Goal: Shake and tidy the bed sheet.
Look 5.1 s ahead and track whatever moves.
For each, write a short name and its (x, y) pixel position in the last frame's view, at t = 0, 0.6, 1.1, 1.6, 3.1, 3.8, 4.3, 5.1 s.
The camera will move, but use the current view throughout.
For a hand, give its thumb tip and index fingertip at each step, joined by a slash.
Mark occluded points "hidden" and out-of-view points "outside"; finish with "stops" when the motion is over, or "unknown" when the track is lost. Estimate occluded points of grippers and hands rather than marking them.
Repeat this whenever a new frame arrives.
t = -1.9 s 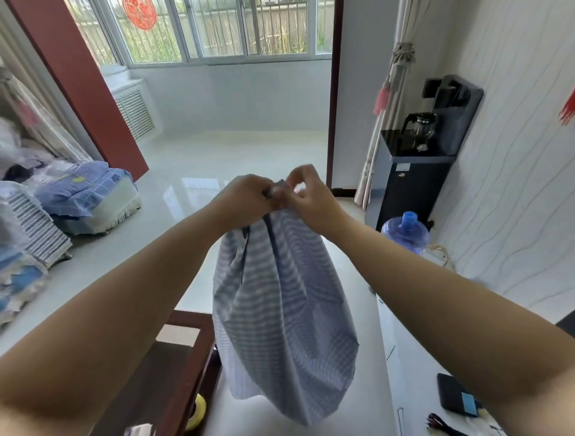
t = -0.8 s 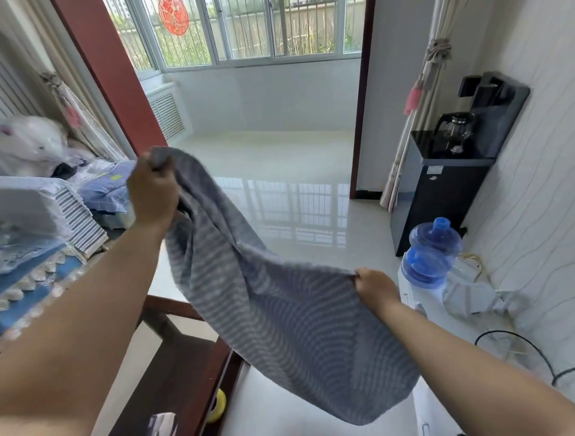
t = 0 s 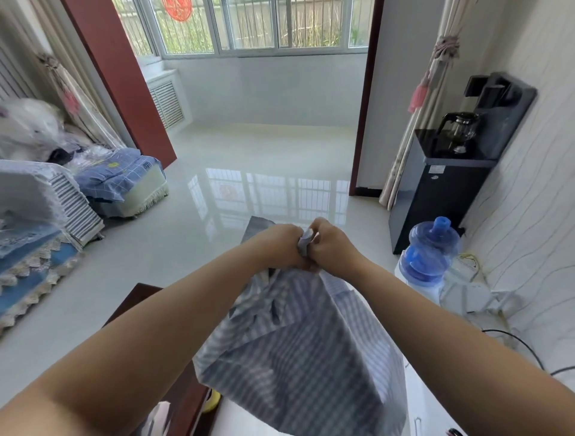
grey-blue checked bed sheet: (305, 351) (296, 343) (303, 313) (301, 299) (291, 307) (296, 305) (300, 297) (299, 295)
left hand: (317, 268)/(304, 257) (301, 262)/(284, 258) (245, 202)/(231, 207) (229, 216)/(222, 228) (182, 241)/(181, 243) (209, 205)/(206, 213) (190, 212)/(187, 216) (187, 204)/(187, 208)
right hand: (301, 237)/(308, 240) (307, 273)/(309, 287) (355, 287)/(361, 299) (390, 284)/(407, 289) (461, 305)/(450, 301) (419, 334)/(420, 322) (469, 285)/(465, 281) (460, 295)/(463, 287)

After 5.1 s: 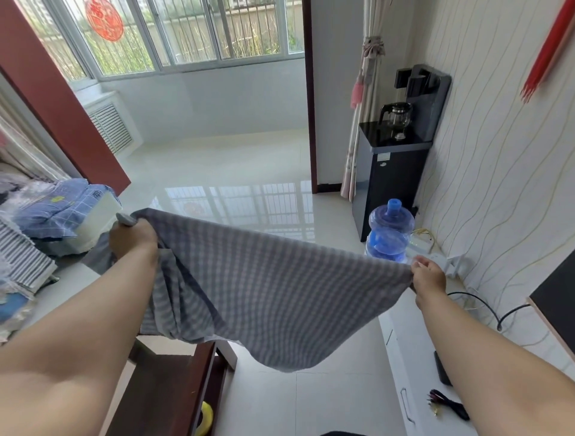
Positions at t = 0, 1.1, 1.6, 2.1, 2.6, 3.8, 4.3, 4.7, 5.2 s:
grey-blue checked bed sheet: (265, 292) (277, 301) (258, 281) (256, 272) (262, 310) (274, 313) (265, 282) (301, 281) (300, 270)
left hand: (135, 222)/(137, 227) (237, 206)/(235, 215) (170, 174)/(171, 185) (157, 179)/(154, 186) (235, 232)/(227, 238) (171, 247)/(165, 250) (155, 245)/(151, 251) (188, 312)/(192, 304) (213, 338)/(220, 336)
right hand: (410, 263)/(412, 256) (263, 219)/(267, 225) (365, 299)/(364, 304) (428, 297)/(426, 305) (265, 259)/(264, 219) (380, 256)/(385, 260) unknown

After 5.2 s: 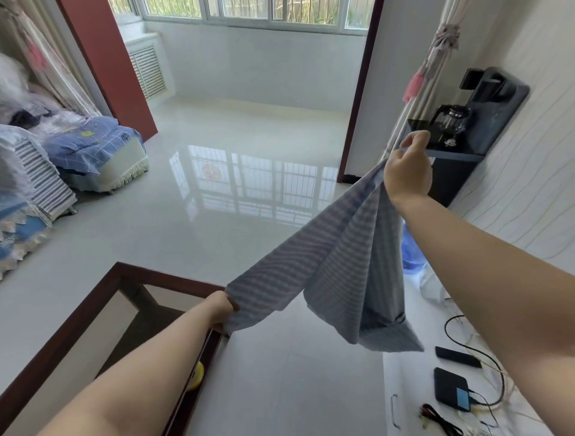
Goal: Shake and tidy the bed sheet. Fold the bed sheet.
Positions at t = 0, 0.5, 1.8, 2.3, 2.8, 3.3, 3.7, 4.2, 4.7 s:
grey-blue checked bed sheet: (341, 265) (320, 278) (295, 307) (294, 312) (305, 271) (315, 250) (308, 279) (300, 298) (306, 317)
left hand: (234, 310)/(240, 310) (256, 266)/(267, 260) (320, 259)/(304, 234) (293, 260)/(280, 256) (260, 306)/(254, 306) (198, 251)/(198, 262) (179, 254)/(183, 259) (183, 242)/(185, 251) (282, 234)/(277, 240)
right hand: (406, 150)/(404, 144) (371, 161)/(346, 168) (351, 175)/(326, 178) (332, 186)/(307, 186) (351, 113)/(323, 106) (404, 122)/(380, 116) (408, 160)/(388, 153) (411, 196)/(402, 196) (323, 246)/(321, 236)

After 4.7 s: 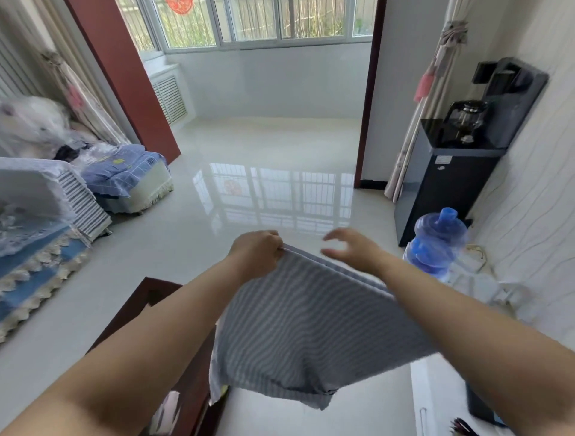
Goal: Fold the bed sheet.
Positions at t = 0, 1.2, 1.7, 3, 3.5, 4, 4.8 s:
grey-blue checked bed sheet: (310, 324) (315, 311) (321, 306) (363, 308) (326, 328) (311, 321) (319, 284)
left hand: (283, 243)/(280, 249) (288, 226)/(283, 205) (266, 197)/(271, 207) (334, 247)/(319, 253) (319, 258)/(310, 267) (326, 236)/(318, 242) (231, 158)/(234, 173)
right hand: (324, 253)/(323, 244) (317, 241)/(334, 253) (334, 242)/(350, 254) (334, 235)/(340, 231) (418, 246)/(424, 246) (320, 229)/(324, 228) (418, 282)/(417, 291)

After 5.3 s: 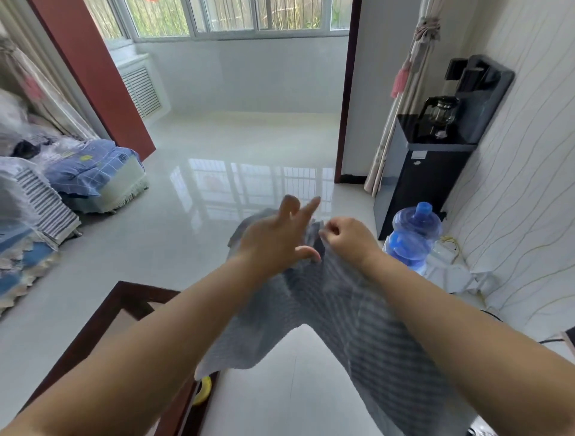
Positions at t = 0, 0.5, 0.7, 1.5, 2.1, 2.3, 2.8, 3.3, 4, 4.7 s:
grey-blue checked bed sheet: (323, 301) (335, 341) (324, 343) (291, 290) (294, 294) (291, 299) (288, 284) (292, 275) (292, 333) (280, 294)
left hand: (314, 248)/(311, 194) (320, 242)/(321, 225) (310, 233)/(316, 227) (259, 206)/(256, 213) (241, 217)/(237, 219) (237, 217)/(232, 219) (223, 215)/(216, 220) (223, 214)/(216, 221) (257, 232)/(255, 236) (202, 224)/(211, 225)
right hand: (321, 230)/(326, 242) (311, 238)/(307, 242) (306, 246)/(302, 232) (341, 243)/(342, 260) (383, 239)/(355, 257) (367, 243)/(350, 253) (394, 220)/(391, 237) (403, 208)/(406, 225) (303, 272)/(317, 273) (370, 268)/(377, 281)

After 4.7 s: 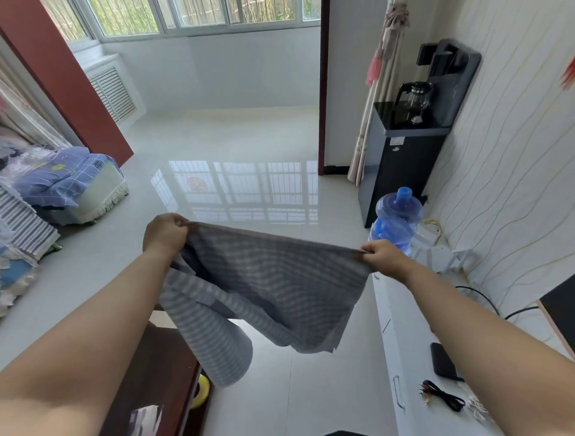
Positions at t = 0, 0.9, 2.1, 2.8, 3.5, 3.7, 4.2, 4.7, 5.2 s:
grey-blue checked bed sheet: (265, 288) (307, 305) (272, 333) (262, 333) (240, 275) (235, 274) (249, 320) (264, 316) (247, 308)
left hand: (181, 225)/(190, 225) (151, 236)/(149, 251) (265, 231)/(260, 243) (264, 247)/(253, 254) (184, 188)/(195, 180) (166, 204)/(171, 190) (160, 250)/(166, 243) (160, 249)/(163, 241) (136, 259)/(143, 254)
right hand: (352, 255)/(359, 267) (429, 231)/(435, 233) (287, 249)/(269, 246) (257, 234)/(265, 239) (330, 266)/(332, 278) (286, 281)/(293, 289) (331, 278)/(339, 277) (328, 265)/(345, 249) (326, 252)/(331, 257)

